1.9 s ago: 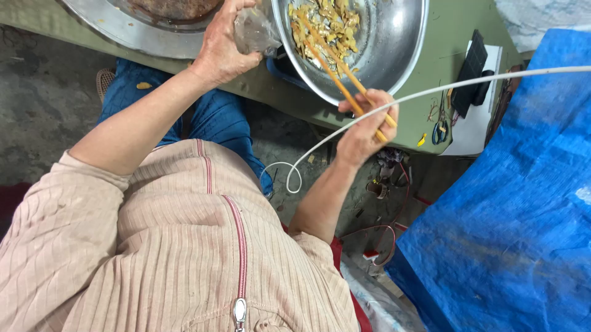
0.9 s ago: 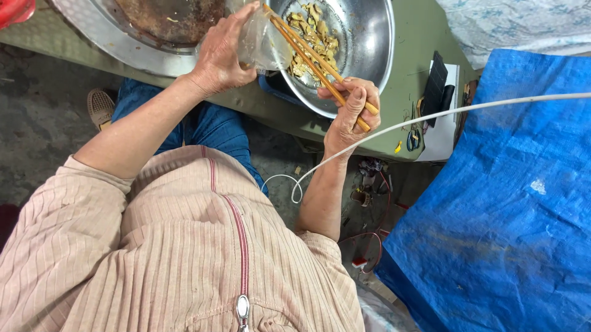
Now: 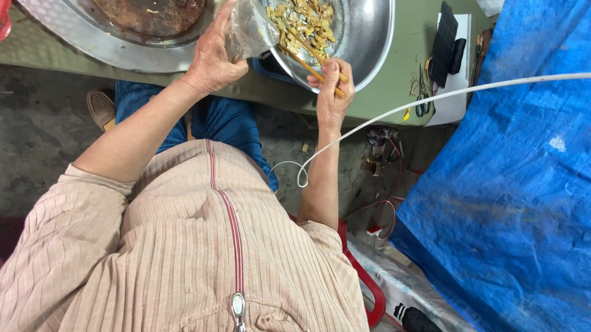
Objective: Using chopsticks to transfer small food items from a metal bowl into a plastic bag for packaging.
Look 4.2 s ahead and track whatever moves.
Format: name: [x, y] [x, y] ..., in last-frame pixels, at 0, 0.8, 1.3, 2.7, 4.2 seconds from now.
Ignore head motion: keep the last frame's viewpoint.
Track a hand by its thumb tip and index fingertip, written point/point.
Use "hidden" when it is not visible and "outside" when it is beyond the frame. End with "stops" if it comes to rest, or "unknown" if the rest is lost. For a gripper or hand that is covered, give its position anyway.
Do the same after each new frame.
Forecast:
pair of wooden chopsticks: [314, 62] [320, 62] [322, 63] [337, 77] [344, 72]
right hand: [334, 65]/[325, 63] [340, 68]/[330, 65] [340, 70]/[332, 66] [356, 85]/[347, 77] [371, 87]/[364, 84]

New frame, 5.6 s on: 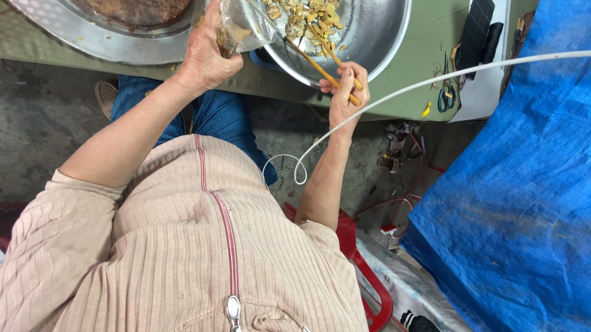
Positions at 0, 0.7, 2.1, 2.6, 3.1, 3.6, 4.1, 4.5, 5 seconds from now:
pair of wooden chopsticks: [327, 66] [326, 60] [349, 68] [339, 55] [347, 61] [339, 51] [352, 62] [338, 66] [319, 69]
right hand: [350, 70]/[340, 68] [345, 65]/[336, 67] [371, 77]/[362, 75] [360, 62]/[350, 61] [366, 72]/[356, 71] [355, 59]/[347, 59] [378, 78]/[371, 77] [390, 91]/[375, 88] [373, 87]/[357, 87]

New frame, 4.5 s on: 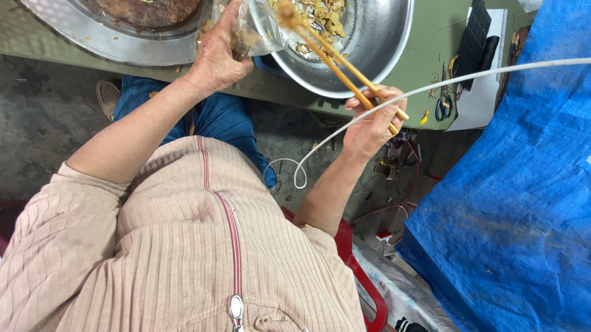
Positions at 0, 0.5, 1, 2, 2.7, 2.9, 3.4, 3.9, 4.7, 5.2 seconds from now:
pair of wooden chopsticks: [344, 72] [325, 74] [362, 87] [349, 77] [339, 74] [338, 73] [357, 74] [337, 80] [359, 84] [357, 76]
right hand: [394, 98]/[379, 95] [378, 94]/[362, 93] [383, 89]/[377, 90] [368, 80]/[359, 81] [363, 78]/[353, 79] [359, 79]/[351, 81] [385, 91]/[377, 91] [382, 99]/[372, 98] [406, 99]/[391, 102] [376, 75]/[368, 75]

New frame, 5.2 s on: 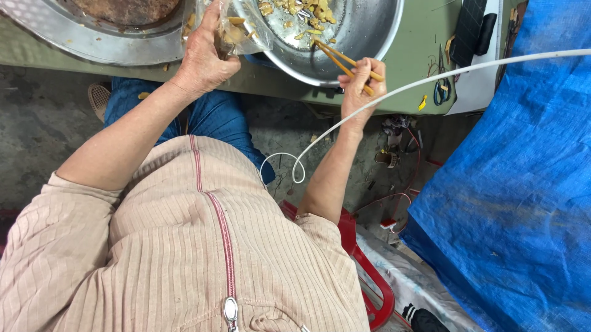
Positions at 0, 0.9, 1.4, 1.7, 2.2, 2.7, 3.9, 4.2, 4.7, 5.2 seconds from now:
pair of wooden chopsticks: [347, 65] [348, 37] [346, 48] [351, 55] [338, 62] [311, 71] [342, 31] [344, 37] [355, 53] [315, 70]
right hand: [367, 62]/[359, 63] [369, 44]/[359, 42] [373, 57]/[362, 57] [384, 73]/[374, 70] [394, 89]/[374, 87] [358, 82]/[345, 82] [359, 42]/[348, 42] [360, 44]/[353, 42] [396, 79]/[384, 76] [352, 83]/[338, 79]

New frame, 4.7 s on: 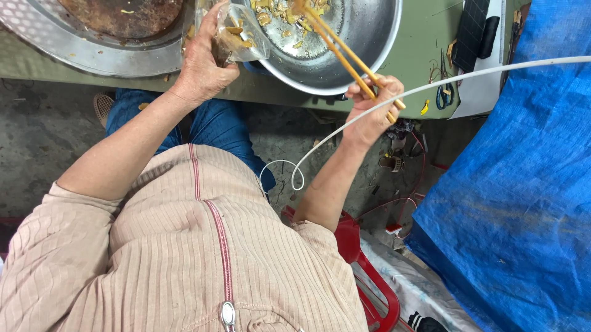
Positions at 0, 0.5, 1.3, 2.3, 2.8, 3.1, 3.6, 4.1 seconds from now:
pair of wooden chopsticks: [351, 60] [310, 78] [352, 24] [348, 50] [316, 72] [339, 72] [343, 45] [343, 40]
right hand: [393, 85]/[381, 82] [347, 90]/[334, 86] [375, 26]/[364, 23] [381, 65]/[370, 63] [366, 79]/[350, 81] [391, 87]/[374, 85] [357, 46]/[349, 49] [364, 40]/[355, 40]

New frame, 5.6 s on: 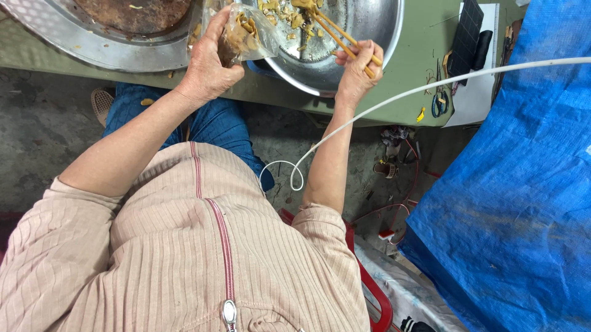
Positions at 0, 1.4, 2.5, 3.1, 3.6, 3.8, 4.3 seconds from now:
pair of wooden chopsticks: [344, 41] [314, 76] [341, 4] [327, 19] [321, 20] [332, 31] [359, 52]
right hand: [368, 44]/[358, 42] [344, 85]/[328, 82] outside [347, 16]/[337, 13] [339, 21]/[330, 19] [355, 33]/[346, 33] [399, 76]/[387, 74]

